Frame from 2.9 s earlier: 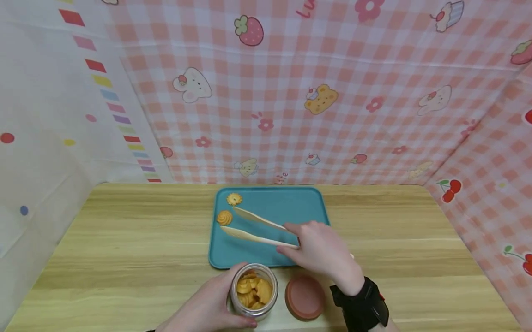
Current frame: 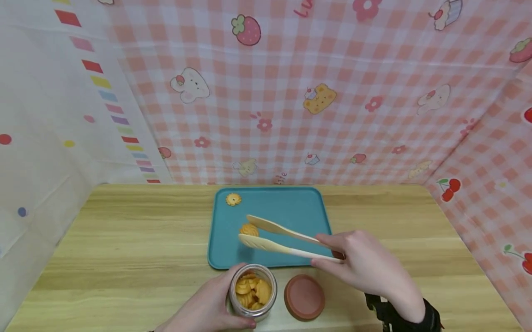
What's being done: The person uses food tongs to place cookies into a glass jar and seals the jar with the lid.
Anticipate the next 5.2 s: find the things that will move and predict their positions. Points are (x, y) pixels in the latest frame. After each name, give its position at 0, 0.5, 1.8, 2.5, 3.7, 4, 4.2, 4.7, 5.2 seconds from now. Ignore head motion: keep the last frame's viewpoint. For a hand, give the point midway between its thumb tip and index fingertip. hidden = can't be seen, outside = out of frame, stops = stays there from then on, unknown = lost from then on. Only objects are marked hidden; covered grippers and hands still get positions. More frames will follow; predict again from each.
wooden-colored food tongs: (313, 248) (328, 261) (326, 285) (323, 270) (301, 239) (298, 237) (292, 230) (282, 218) (277, 212)
golden swirl cookie: (249, 232) (258, 248) (251, 285) hidden hidden hidden hidden hidden hidden
right hand: (308, 248) (324, 262) (322, 283) (315, 270) (295, 239) (293, 239) (287, 233) (275, 219) (271, 214)

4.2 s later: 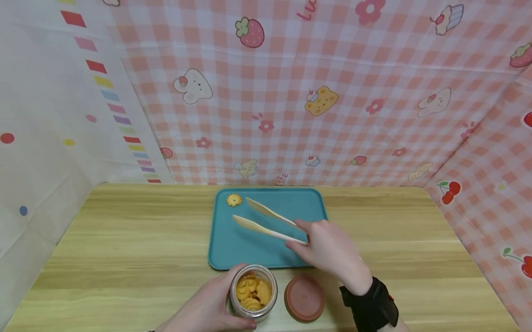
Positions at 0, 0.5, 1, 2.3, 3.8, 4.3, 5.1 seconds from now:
wooden-colored food tongs: (293, 231) (283, 219) (278, 213) (278, 212) (316, 241) (325, 259) (328, 276)
flower-shaped cookie with dark center: (234, 200) (234, 200) (234, 200) (235, 197) (251, 222) (254, 244) (254, 275)
right hand: (287, 234) (276, 220) (271, 215) (270, 213) (309, 240) (320, 258) (327, 279)

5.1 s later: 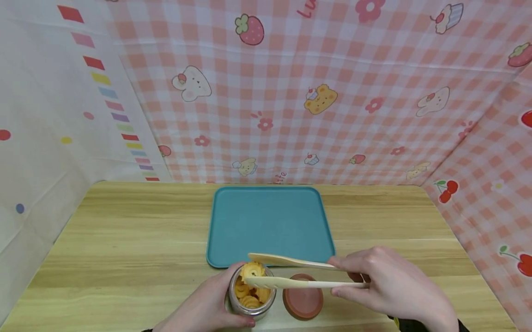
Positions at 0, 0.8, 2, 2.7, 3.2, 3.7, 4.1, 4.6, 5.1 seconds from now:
wooden-colored food tongs: (327, 275) (328, 274) (350, 226) (365, 221) (362, 227) (358, 232) (353, 234) (350, 234) (348, 233)
right hand: (326, 278) (324, 271) (339, 225) (355, 223) (354, 228) (352, 238) (347, 239) (342, 234) (327, 226)

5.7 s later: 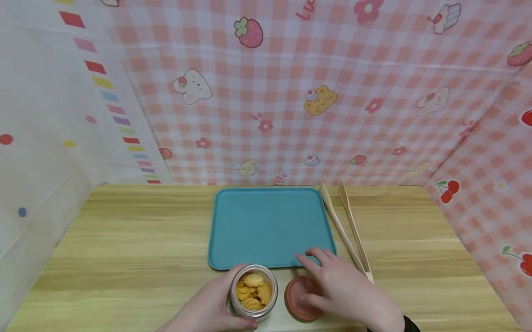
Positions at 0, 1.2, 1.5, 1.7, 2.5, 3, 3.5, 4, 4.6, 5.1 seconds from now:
round reddish-brown jar lid: (304, 298) (304, 298) (300, 289) (301, 278) (259, 283) (254, 289) stops
right hand: (296, 269) (290, 295) (290, 283) (288, 271) (251, 276) (244, 285) (243, 288) (241, 285) (247, 285) (245, 288)

